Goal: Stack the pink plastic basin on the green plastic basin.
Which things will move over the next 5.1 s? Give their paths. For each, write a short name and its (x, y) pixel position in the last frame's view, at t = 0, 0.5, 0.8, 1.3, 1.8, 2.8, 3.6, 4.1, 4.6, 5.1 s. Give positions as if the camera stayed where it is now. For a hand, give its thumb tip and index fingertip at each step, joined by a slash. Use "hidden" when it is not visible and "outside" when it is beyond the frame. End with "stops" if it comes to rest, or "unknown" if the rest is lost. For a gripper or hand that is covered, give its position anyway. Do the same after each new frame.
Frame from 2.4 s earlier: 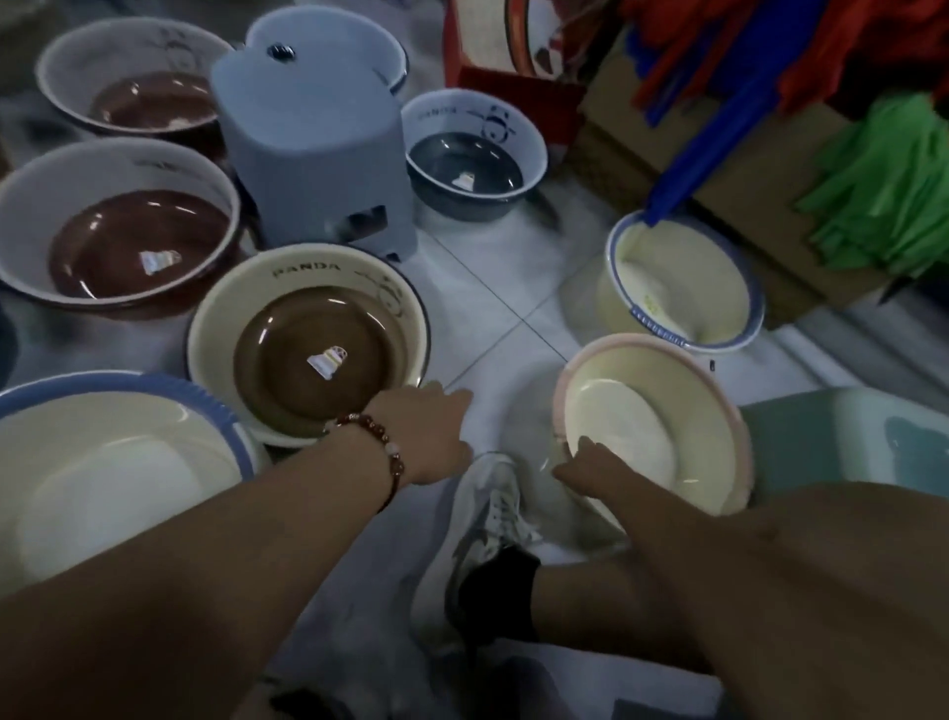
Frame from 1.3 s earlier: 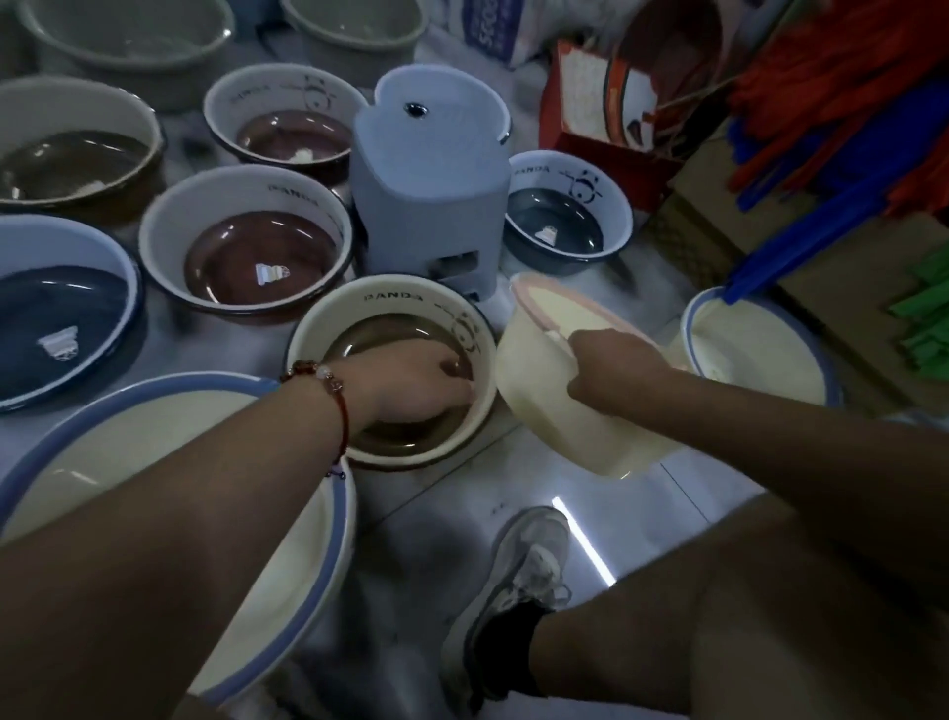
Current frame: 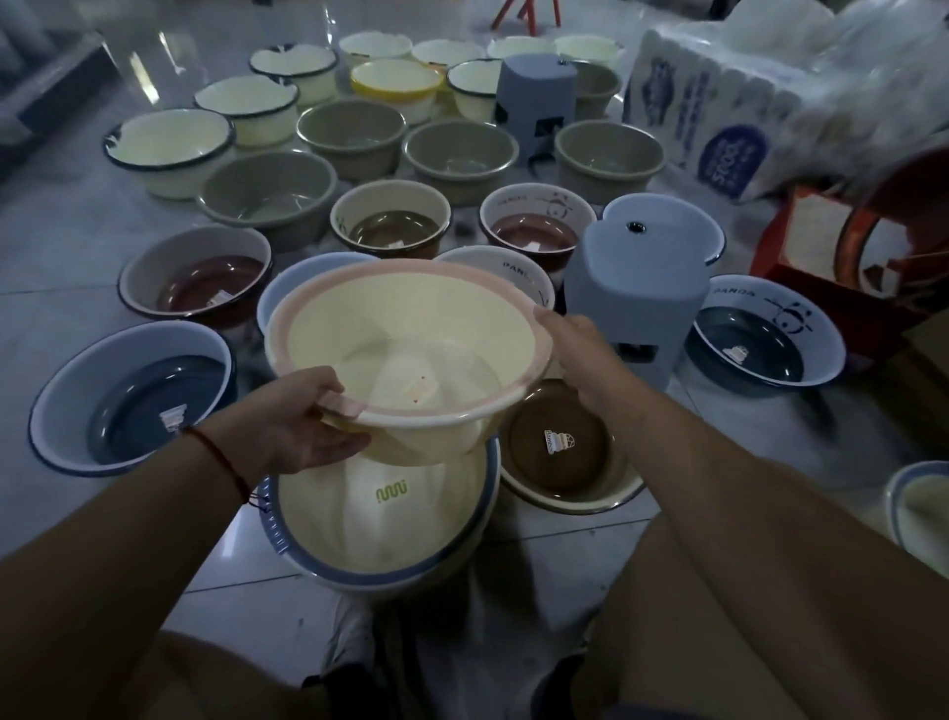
cream basin with pink rim: (408, 356) (403, 377) (379, 400) (393, 468) (390, 482) (396, 430) stops
cream basin with blue rim: (922, 517) (922, 517) (922, 517) (922, 517) (922, 517) (922, 517) outside outside outside (867, 474)
left hand: (353, 401)/(344, 397) (312, 400)/(308, 421) (276, 434)/(268, 441) (297, 519)/(270, 520) (304, 535)/(269, 538) (789, 507)/(801, 446) (773, 522)/(779, 486) (745, 521)/(744, 489) (731, 519)/(731, 487) (653, 469)/(650, 451)
right hand: (532, 307)/(536, 324) (516, 377)/(519, 378) (483, 422)/(487, 416) (485, 485)/(506, 467) (478, 506)/(487, 430) (884, 608)/(924, 582) (913, 601)/(937, 616) (940, 593)/(917, 606) (919, 568)/(910, 573) (863, 533)/(862, 531)

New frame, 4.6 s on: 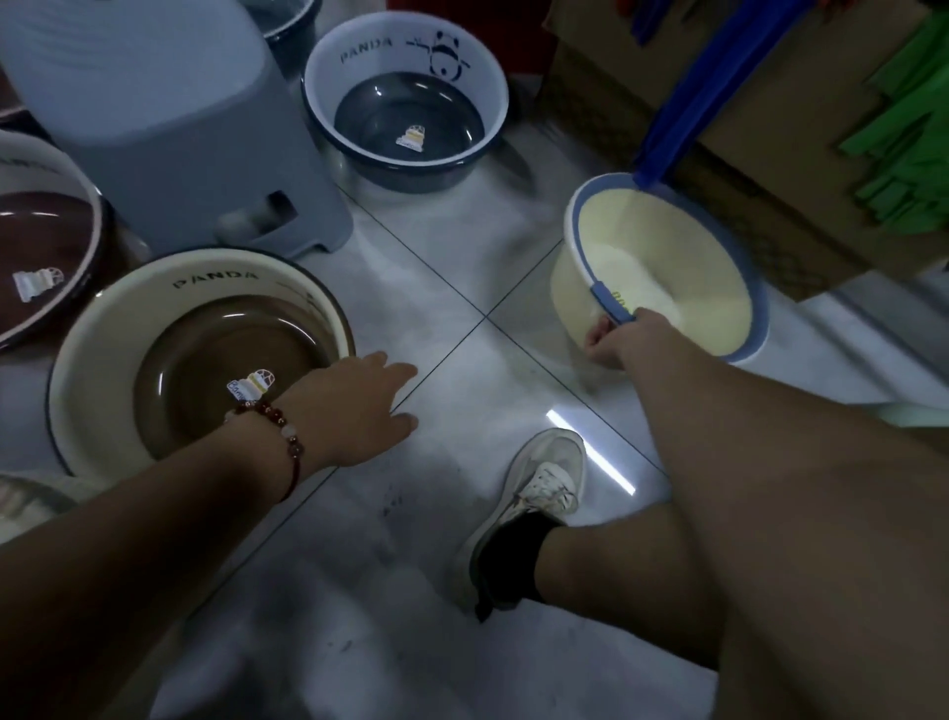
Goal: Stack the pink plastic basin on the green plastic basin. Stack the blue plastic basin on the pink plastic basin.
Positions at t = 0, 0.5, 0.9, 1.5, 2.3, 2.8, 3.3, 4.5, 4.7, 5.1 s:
cream basin with blue rim: (660, 275) (525, 276) (314, 249) outside outside outside (4, 690) outside stops
brown panda basin: (203, 371) (203, 371) (203, 371) (203, 371) (203, 371) (203, 371) (203, 371) (217, 371) (208, 355) (149, 56)
left hand: (422, 412)/(418, 358) (247, 460)/(256, 413) outside outside outside outside outside (199, 482)/(178, 423) (160, 471)/(140, 407) outside
right hand: (623, 310)/(620, 316) (554, 334)/(551, 336) (431, 298)/(442, 306) outside (23, 632)/(45, 566) (72, 638)/(89, 565) (132, 685)/(178, 600) (274, 401)/(331, 393) (292, 381)/(299, 379) (425, 61)/(410, 100)

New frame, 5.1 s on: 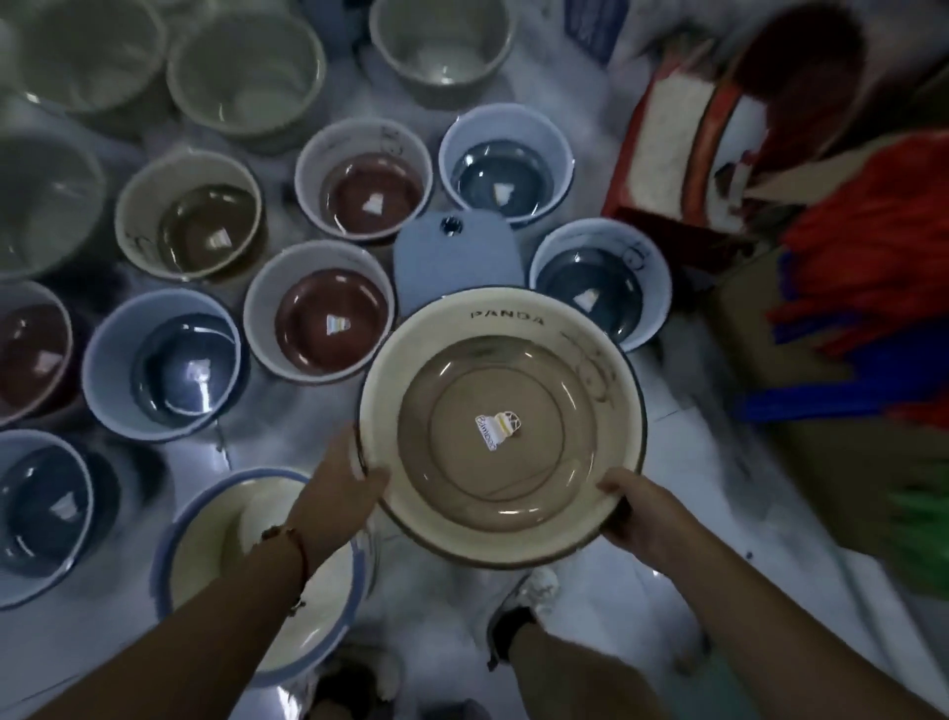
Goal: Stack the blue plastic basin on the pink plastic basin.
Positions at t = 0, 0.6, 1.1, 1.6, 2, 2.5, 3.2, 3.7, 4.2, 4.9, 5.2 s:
brown panda basin: (501, 426) (607, 313) (629, 263) (608, 284) (605, 279) (596, 261) stops
reddish-pink panda basin: (319, 312) (319, 312) (319, 312) (319, 312) (319, 312) (319, 312) (319, 312) (317, 309) (328, 267) (590, 146) (595, 120)
left hand: (387, 464)/(372, 425) (527, 331)/(518, 324) (567, 258)/(564, 247) (565, 296)/(558, 292) (568, 302)/(561, 297) (509, 216)/(497, 199) (426, 302)/(413, 283) (334, 303)/(315, 291) (334, 276)/(311, 257) (530, 112)/(519, 124) (538, 86)/(534, 94)
right hand: (599, 489)/(588, 484) (697, 370)/(693, 369) (681, 326)/(686, 329) (659, 310)/(661, 318) (663, 311)/(663, 320) (570, 219)/(573, 215) (447, 279)/(448, 263) (366, 301)/(384, 288) (408, 249)/(407, 252) (655, 180)/(653, 176) (651, 169)/(654, 161)

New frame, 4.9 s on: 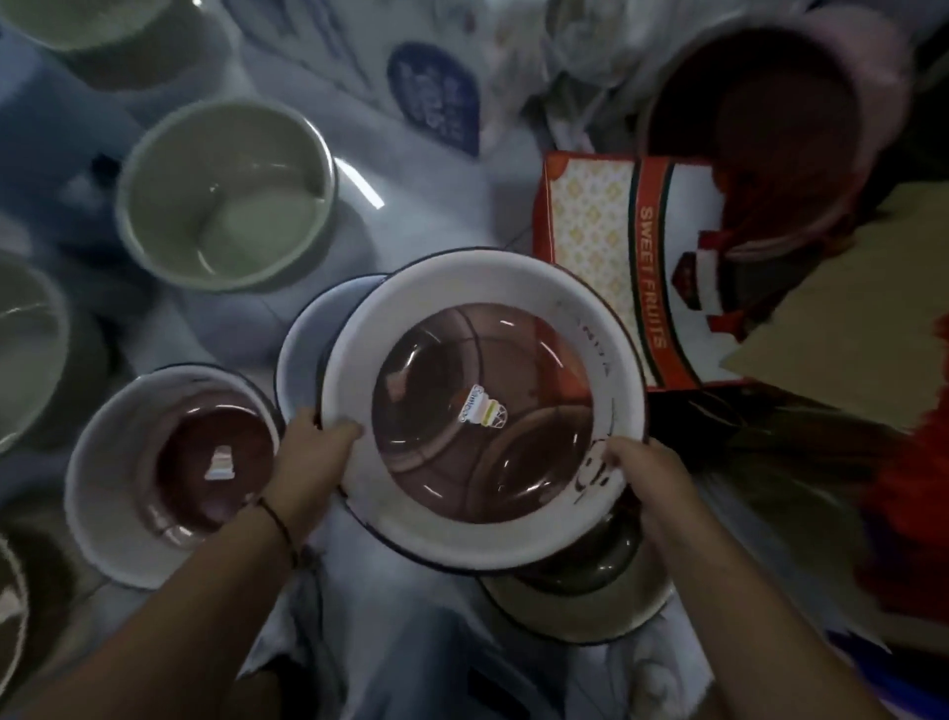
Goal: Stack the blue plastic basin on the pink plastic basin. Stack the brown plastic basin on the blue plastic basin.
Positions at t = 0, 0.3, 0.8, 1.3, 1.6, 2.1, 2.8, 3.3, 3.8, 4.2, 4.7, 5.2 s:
reddish-pink panda basin: (483, 408) (483, 338) (563, 370) (586, 511) (575, 532) (498, 517) stops
blue panda basin: (319, 341) (319, 341) (319, 341) (319, 341) (319, 341) (319, 341) (319, 341) (319, 341) (319, 341) (319, 341) (278, 399) (275, 394)
left hand: (360, 424)/(355, 422) (370, 327)/(370, 340) (440, 374)/(428, 351) (467, 498)/(468, 489) (468, 536)/(458, 518) (410, 517)/(396, 483) (384, 505)/(378, 431) (294, 549)/(274, 471) (288, 533)/(285, 471) (258, 485)/(253, 442) (243, 469)/(248, 426) (245, 478)/(249, 442)
right hand: (607, 460)/(601, 444) (590, 381)/(592, 377) (706, 417)/(703, 405) (709, 591)/(713, 579) (690, 606)/(699, 592) (582, 582)/(589, 565) (484, 552)/(502, 480) (437, 524)/(438, 457) (380, 514)/(376, 458) (314, 467)/(319, 473) (354, 424)/(346, 435) (380, 389)/(375, 399)

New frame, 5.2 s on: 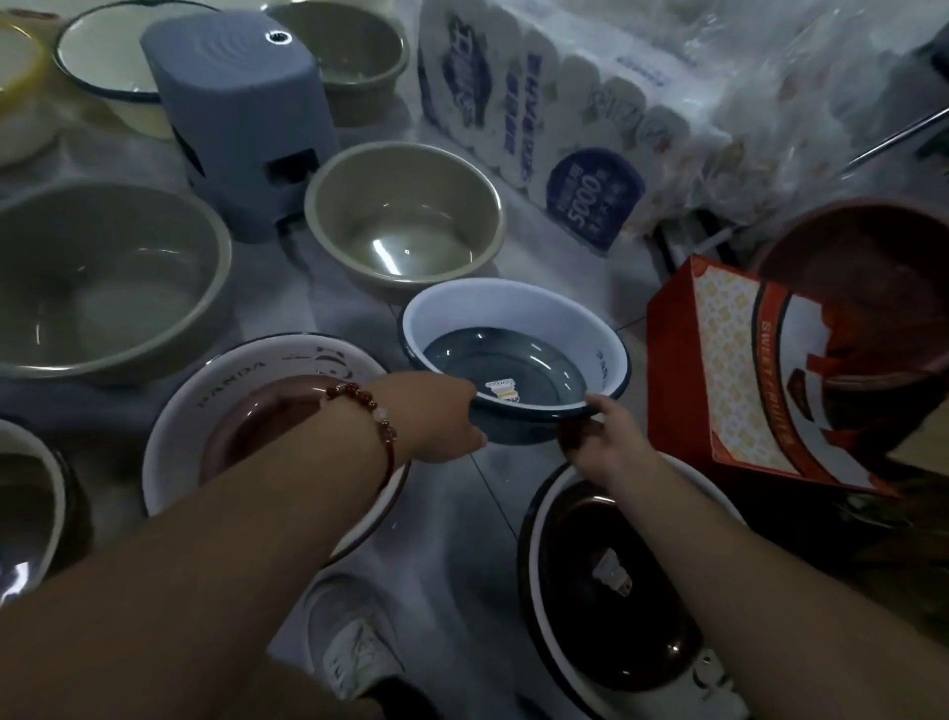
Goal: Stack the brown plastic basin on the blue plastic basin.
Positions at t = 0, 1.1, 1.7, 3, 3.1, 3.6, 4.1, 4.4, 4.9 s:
blue panda basin: (513, 359) (699, 596) (615, 558) (535, 487) stops
left hand: (485, 430)/(472, 402) (583, 544)/(570, 553) (515, 542)/(502, 520) (544, 486)/(538, 407) (506, 490)/(495, 414) (196, 719)/(162, 597) (185, 671)/(170, 603) (173, 610)/(163, 579) (176, 581)/(159, 542)
right hand: (575, 396)/(569, 405) (858, 653)/(839, 653) (738, 620)/(737, 599) (575, 484)/(574, 418) (561, 474)/(553, 411) (373, 567)/(344, 497) (323, 591)/(335, 593) (303, 530)/(299, 546) (287, 488)/(297, 516)

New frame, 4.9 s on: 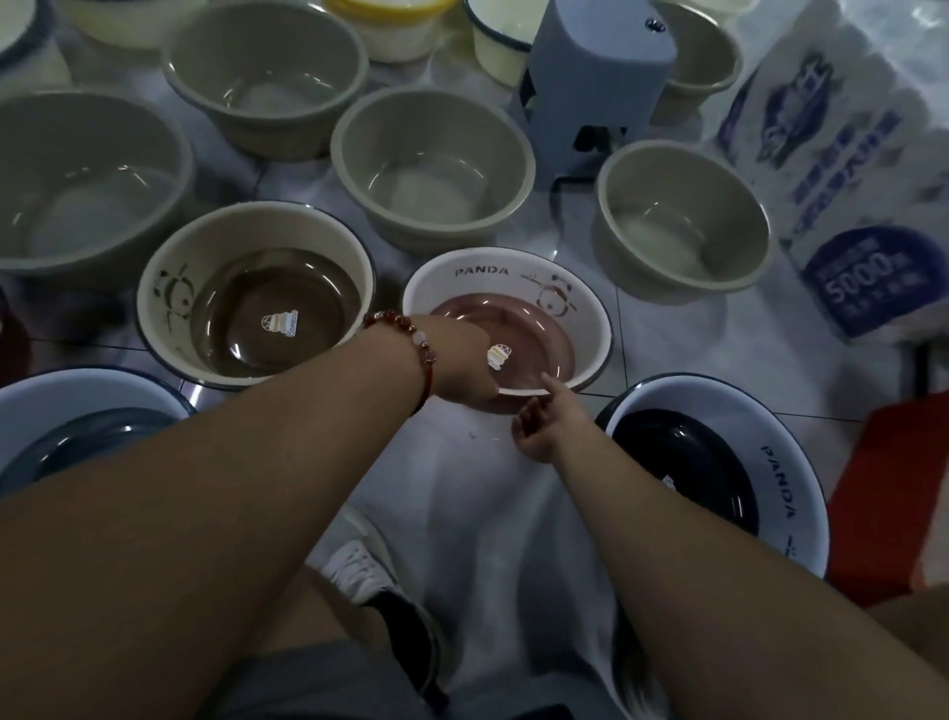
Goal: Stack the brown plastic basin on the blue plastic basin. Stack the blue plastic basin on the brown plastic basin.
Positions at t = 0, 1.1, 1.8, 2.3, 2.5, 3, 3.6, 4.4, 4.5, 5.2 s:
reddish-pink panda basin: (507, 327) (674, 418) (727, 505) (667, 473) (627, 468) (498, 457) (478, 451) (457, 421) stops
left hand: (503, 382)/(480, 354) (584, 430)/(552, 429) (648, 490)/(643, 491) (584, 478)/(580, 472) (534, 477)/(530, 467) (389, 504)/(385, 500) (420, 455)/(409, 424) outside outside (49, 600)/outside
right hand: (531, 375)/(534, 398) (870, 497)/(845, 492) (910, 611)/(914, 621) (815, 583)/(820, 594) (767, 571)/(787, 592) (627, 505)/(629, 490) (552, 493)/(558, 444) (277, 600)/(237, 498) (258, 612)/(215, 512) (174, 581)/(191, 550)

